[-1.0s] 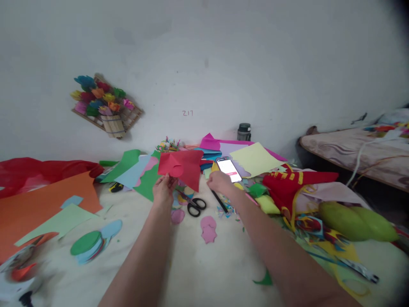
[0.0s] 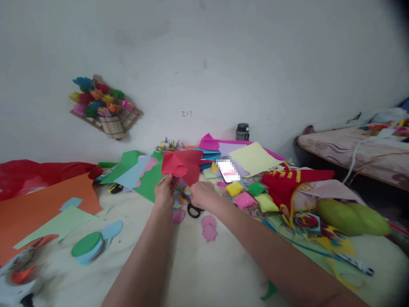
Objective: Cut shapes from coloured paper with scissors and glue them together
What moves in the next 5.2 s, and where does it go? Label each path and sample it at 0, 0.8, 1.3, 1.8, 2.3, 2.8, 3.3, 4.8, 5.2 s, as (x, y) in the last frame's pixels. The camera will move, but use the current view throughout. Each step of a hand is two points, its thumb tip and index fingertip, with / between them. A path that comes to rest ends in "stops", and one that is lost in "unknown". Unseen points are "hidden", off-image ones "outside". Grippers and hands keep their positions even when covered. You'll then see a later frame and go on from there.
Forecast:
red paper sheet: (182, 165) (182, 165) (183, 166) (185, 165) (185, 164) (184, 164) (182, 167) (181, 174) (182, 175)
black-handled scissors: (190, 205) (187, 200) (192, 204) (192, 204) (192, 204) (192, 204) (189, 204) (196, 196) (201, 200)
left hand: (172, 176)/(171, 176) (174, 176)/(174, 176) (176, 176)/(175, 177) (179, 175)/(177, 177) (180, 175)/(179, 177) (178, 173)/(177, 175) (172, 178)/(171, 180) (166, 183)/(163, 188) (164, 183)/(161, 187)
right hand: (191, 198)/(192, 195) (191, 206)/(190, 201) (232, 166)/(229, 152) (232, 164)/(229, 150) (233, 164)/(229, 150) (217, 166)/(214, 169) (197, 211)/(194, 206) (195, 200)/(203, 202) (197, 205)/(207, 206)

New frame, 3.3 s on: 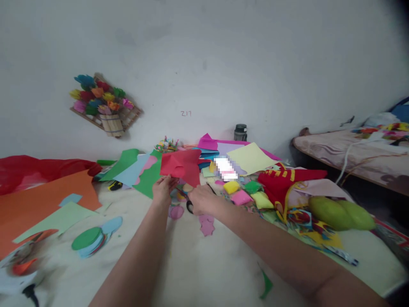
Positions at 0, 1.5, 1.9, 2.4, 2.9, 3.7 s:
red paper sheet: (181, 165) (180, 172) (181, 173) (177, 169) (180, 168) (181, 169)
black-handled scissors: (187, 201) (195, 193) (199, 197) (196, 192) (191, 190) (189, 189)
left hand: (172, 175)/(170, 177) (165, 180)/(162, 185) (163, 180)/(160, 184) (161, 176)/(157, 179) (167, 179)/(165, 182) (170, 180)/(166, 185)
right hand: (195, 208)/(192, 203) (194, 197)/(201, 198) (195, 202)/(205, 203) (194, 196)/(198, 201) (189, 193)/(191, 197) (188, 192)/(190, 196)

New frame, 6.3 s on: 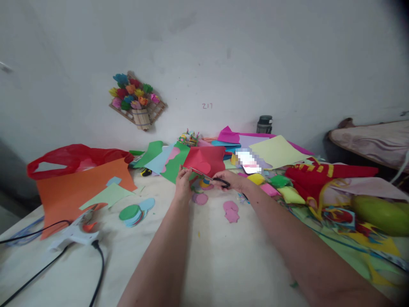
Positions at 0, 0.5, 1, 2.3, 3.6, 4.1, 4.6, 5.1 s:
red paper sheet: hidden hidden (205, 160) (205, 167) (197, 177) (198, 178) (196, 182) (192, 182)
black-handled scissors: (213, 179) (213, 179) (213, 179) (211, 188) (202, 196) (205, 198) (207, 207) (205, 202)
right hand: (212, 182)/(212, 185) (213, 182)/(212, 185) (213, 183)/(213, 186) (210, 193)/(213, 194) (201, 202)/(204, 202) (204, 206)/(206, 204) (207, 218)/(206, 209) (206, 211)/(205, 207)

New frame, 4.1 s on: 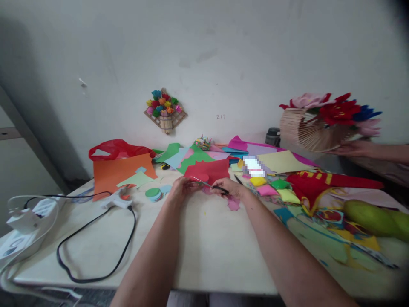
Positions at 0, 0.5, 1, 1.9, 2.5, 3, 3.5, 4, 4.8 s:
red paper sheet: (208, 171) (206, 175) (203, 174) (203, 174) (202, 174) (201, 171) (199, 169) stops
right hand: (211, 191)/(212, 192) (213, 201)/(212, 196) (212, 195)/(212, 194) (211, 194)/(211, 195) (212, 192)/(212, 194) (213, 190)/(212, 192) (214, 190)/(213, 191) (214, 189)/(213, 189) (216, 191)/(214, 191)

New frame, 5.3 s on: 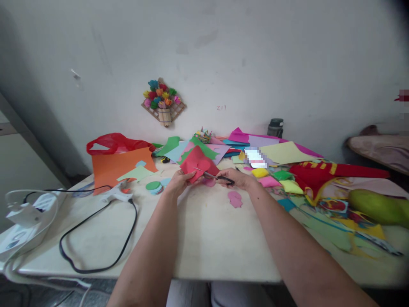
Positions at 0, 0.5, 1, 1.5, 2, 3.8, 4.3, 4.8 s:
left hand: (197, 173)/(197, 171) (196, 172)/(197, 169) (197, 171)/(197, 169) (198, 171)/(198, 169) (199, 170)/(200, 168) (196, 166)/(193, 163) stops

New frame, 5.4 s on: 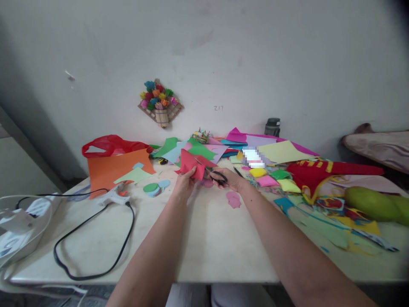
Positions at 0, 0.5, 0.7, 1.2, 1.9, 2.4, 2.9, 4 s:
red paper sheet: (192, 163) (187, 164) (191, 163) (189, 162) (183, 162) (186, 162) (183, 162) hidden
black-handled scissors: (212, 172) (217, 175) (222, 175) (223, 164) (208, 173) (209, 178) (210, 172) (231, 171)
left hand: (196, 167)/(194, 164) (189, 168)/(189, 162) (185, 169)/(187, 163) (185, 168)/(185, 165) (178, 166)/(180, 165) (178, 165)/(179, 163) (181, 164)/(182, 163) unknown
right hand: (209, 174)/(209, 178) (218, 175)/(217, 181) (223, 173)/(221, 179) (217, 169)/(220, 164) (204, 178)/(206, 177) (204, 182)/(208, 183) (205, 174)/(208, 175) (233, 174)/(234, 171)

